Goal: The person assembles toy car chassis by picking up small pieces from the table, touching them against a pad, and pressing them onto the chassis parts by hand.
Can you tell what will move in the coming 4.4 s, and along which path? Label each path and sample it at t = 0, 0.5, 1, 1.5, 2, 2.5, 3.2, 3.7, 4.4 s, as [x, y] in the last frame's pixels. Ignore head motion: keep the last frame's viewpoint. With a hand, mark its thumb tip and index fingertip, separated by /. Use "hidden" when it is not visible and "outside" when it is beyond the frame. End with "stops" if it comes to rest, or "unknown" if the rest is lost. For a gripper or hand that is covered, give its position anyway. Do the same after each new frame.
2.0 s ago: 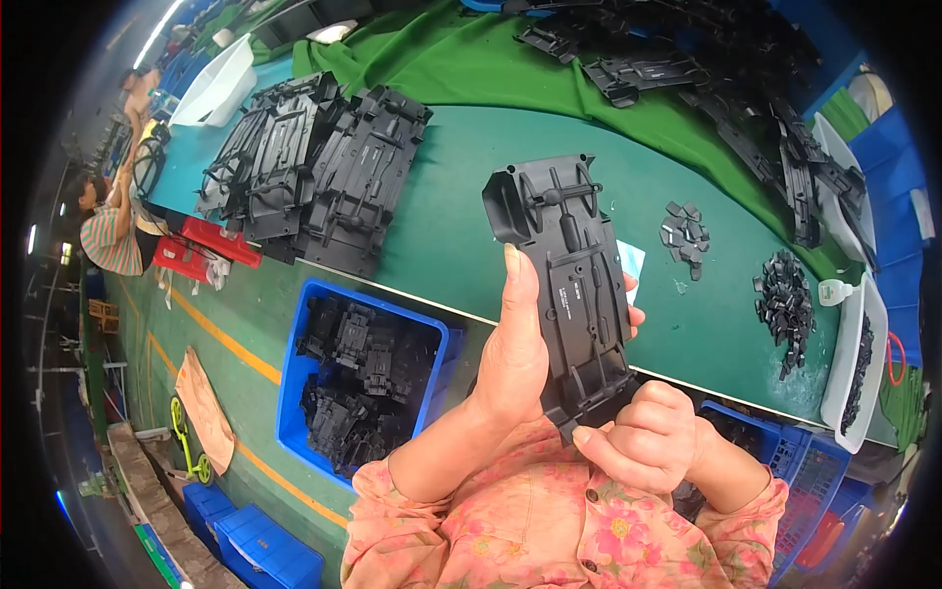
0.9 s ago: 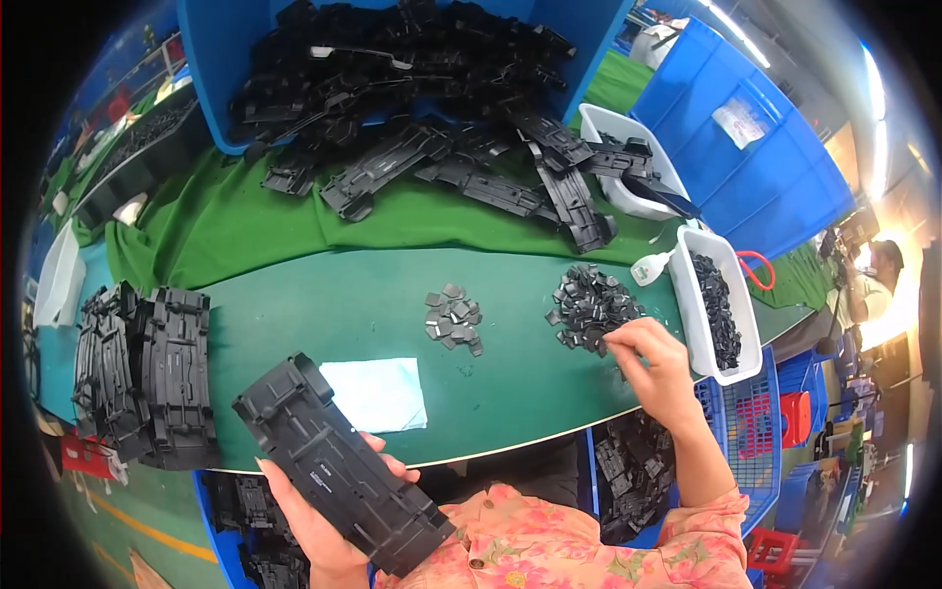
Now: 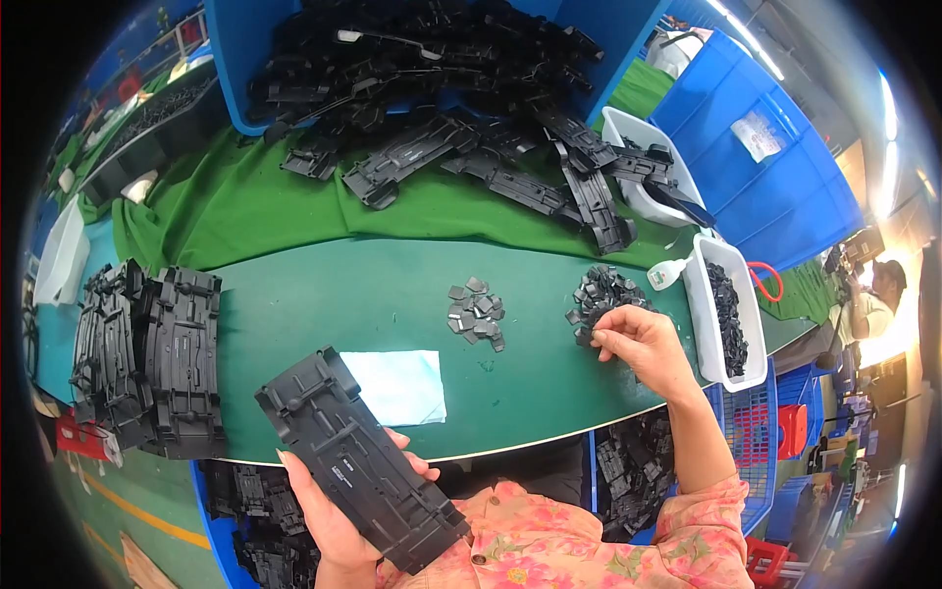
black toy car chassis: [361, 458] [344, 466] [349, 467] [351, 467] [363, 476] [415, 488] [451, 492] stops
small black plastic piece: [590, 337] [547, 368] [450, 377] [421, 365] [438, 379] [476, 415] [481, 431] [482, 436] [478, 427]
left hand: [273, 456]/[373, 426] [262, 465]/[351, 425] [274, 462]/[375, 436] [279, 460]/[380, 439] [291, 455]/[393, 446] [340, 460]/[433, 444] [380, 458]/[476, 451] [380, 460]/[484, 455] [388, 449]/[487, 448]
right hand: [599, 337]/[596, 334] [561, 369]/[564, 362] [467, 375]/[469, 368] [440, 367]/[440, 361] [449, 373]/[450, 370] [490, 410]/[490, 407] [504, 431]/[503, 426] [505, 438]/[507, 428] [500, 424]/[497, 413]

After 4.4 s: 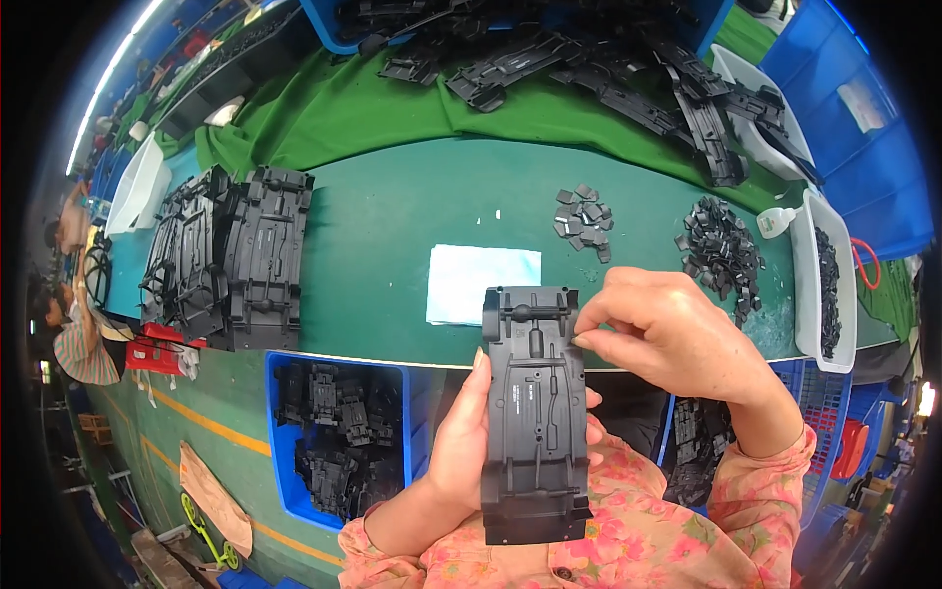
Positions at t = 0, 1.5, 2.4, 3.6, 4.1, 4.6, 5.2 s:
black toy car chassis: [534, 412] [486, 403] [469, 400] [461, 367] [445, 365] [425, 373] [428, 374]
small black plastic piece: [571, 339] [543, 387] [526, 382] hidden hidden hidden hidden
small black plastic piece: hidden hidden hidden [698, 289] [688, 288] [534, 276] [518, 268]
left hand: [470, 353]/[575, 366] [432, 454]/[509, 364] [419, 455]/[468, 369] [370, 358]/[485, 334] [363, 355]/[471, 330] [354, 358]/[468, 351] [361, 354]/[463, 342]
right hand: [594, 340]/[593, 327] [565, 384]/[546, 406] [539, 387]/[526, 414] [711, 289]/[710, 284] [700, 297]/[702, 291] [553, 275]/[555, 266] [534, 268]/[532, 256]

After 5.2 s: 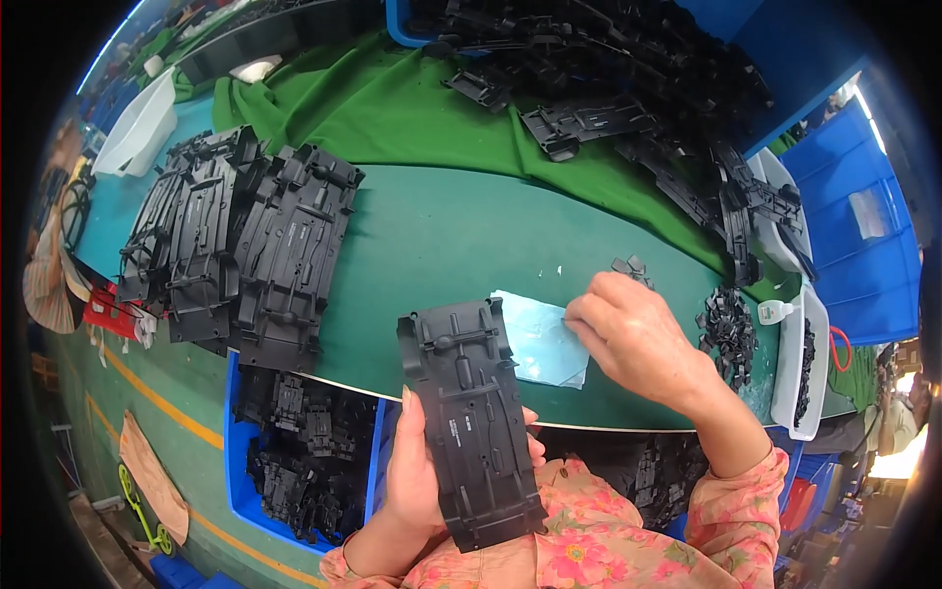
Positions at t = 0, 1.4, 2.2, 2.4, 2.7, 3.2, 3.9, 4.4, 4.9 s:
black toy car chassis: [471, 423] [582, 458] [588, 460] [588, 460] [592, 461] [594, 461] [590, 460] [521, 424] [192, 157]
small black plastic piece: [567, 325] [607, 402] [609, 402] [608, 402] [610, 403] [604, 404] [594, 392] hidden hidden
left hand: [392, 390]/[512, 394] [570, 423]/[626, 429] [579, 426]/[632, 431] [579, 426]/[631, 431] [583, 425]/[633, 429] [582, 423]/[633, 425] [571, 413]/[633, 425] [531, 448]/[555, 392] [162, 165]/[171, 138]
right hand: [583, 328]/[583, 317] [621, 411]/[622, 395] [623, 407]/[625, 395] [623, 407]/[625, 395] [627, 408]/[630, 400] [619, 409]/[622, 398] [612, 398]/[614, 386] [659, 344]/[658, 337] [624, 315]/[620, 305]

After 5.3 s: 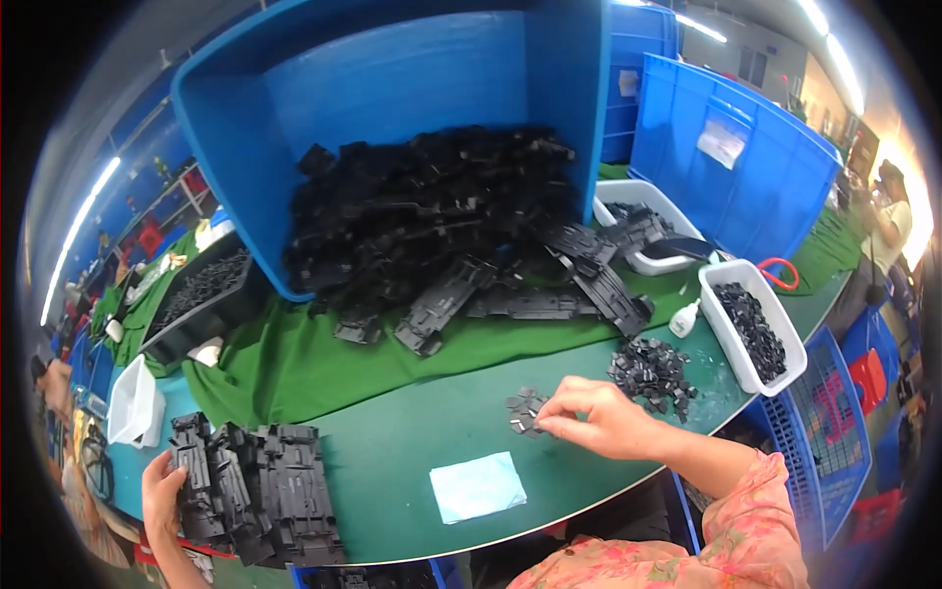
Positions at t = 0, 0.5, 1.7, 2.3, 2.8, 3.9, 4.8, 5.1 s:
black toy car chassis: [611, 294] [611, 294] [560, 281] [511, 499] [510, 523] [475, 554] [448, 571] [449, 571]
small black plastic piece: hidden hidden hidden hidden hidden [533, 422] [519, 464] [508, 465]
left hand: [180, 473]/[169, 452] [201, 522]/[186, 494] [375, 527]/[373, 499] [422, 501]/[490, 465] [427, 527]/[498, 476] [415, 550]/[479, 509] [397, 564]/[464, 526] [403, 563]/[468, 525]
right hand: [548, 427]/[543, 420] [599, 335]/[600, 320] [589, 281]/[574, 254] [559, 494]/[538, 459] [552, 530]/[533, 519] [546, 421]/[543, 409] [536, 463]/[525, 457] [527, 465]/[514, 458]

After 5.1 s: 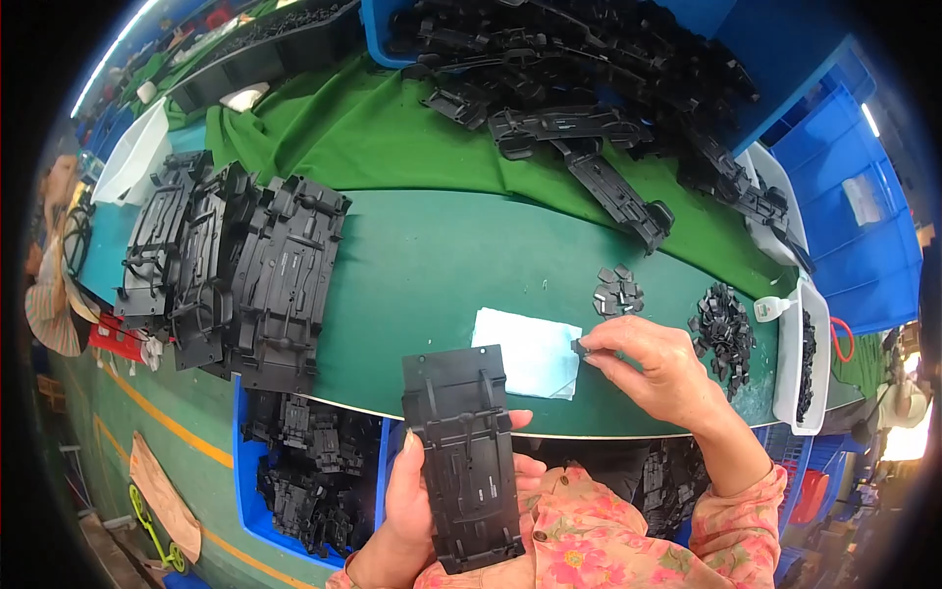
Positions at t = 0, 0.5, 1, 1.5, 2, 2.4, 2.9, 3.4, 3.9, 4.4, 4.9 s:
black toy car chassis: [465, 458] [464, 457] [466, 457] [467, 460] [472, 462] [480, 472] [510, 482] [541, 491] [558, 500] stops
small black plastic piece: [578, 348] [571, 341] [566, 335] [554, 339] [545, 346] [562, 337] [602, 353] [624, 416] [626, 437] [629, 442] [627, 447]
left hand: [400, 423]/[497, 400] [406, 421]/[508, 409] [406, 424]/[508, 411] [412, 426]/[514, 413] [417, 428]/[515, 415] [425, 429]/[519, 422] [457, 436]/[547, 438] [490, 444]/[574, 460] [511, 446]/[595, 468] [518, 448]/[598, 470] [522, 452]/[596, 469]
right hand: [597, 358]/[592, 343] [590, 350]/[582, 335] [583, 345]/[577, 332] [590, 360]/[569, 340] [566, 356]/[557, 344] [578, 336]/[576, 331] [619, 350]/[614, 351] [642, 417]/[638, 414] [648, 434]/[642, 429] [652, 439]/[647, 435] [645, 442]/[645, 436]

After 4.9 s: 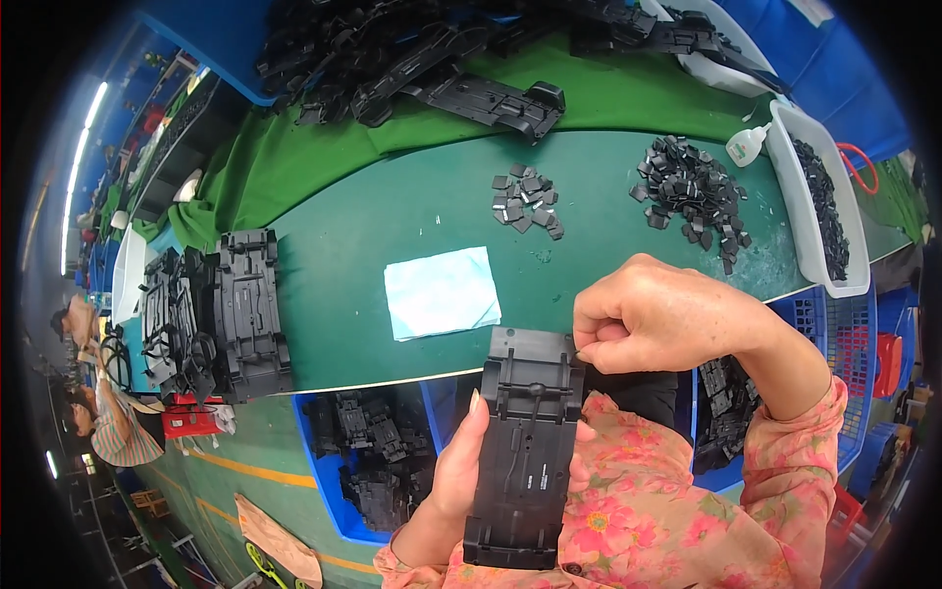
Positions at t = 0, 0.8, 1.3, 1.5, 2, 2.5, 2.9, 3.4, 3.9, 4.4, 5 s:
black toy car chassis: [525, 445] [526, 446] [524, 447] [519, 446] [524, 447] [520, 447] [506, 436] [474, 428] [456, 430] [425, 435] [421, 427]
small black plastic piece: hidden hidden hidden hidden hidden hidden hidden [545, 221] [543, 226] [458, 270] [473, 277]
left hand: [467, 392]/[564, 395] [469, 394]/[566, 399] [464, 393]/[564, 397] [463, 390]/[565, 401] [469, 394]/[564, 399] [463, 388]/[560, 389] [437, 391]/[549, 398] [398, 395]/[512, 397] [383, 398]/[487, 391] [360, 412]/[463, 406] [361, 402]/[468, 399]
right hand: [598, 353]/[602, 345] [605, 358]/[606, 353] [599, 358]/[603, 353] [589, 359]/[593, 350] [595, 368]/[601, 360] [583, 353]/[585, 340] [596, 274]/[595, 266] [557, 225]/[552, 205] [551, 211]/[548, 215] [478, 268]/[470, 256] [498, 277]/[486, 270]

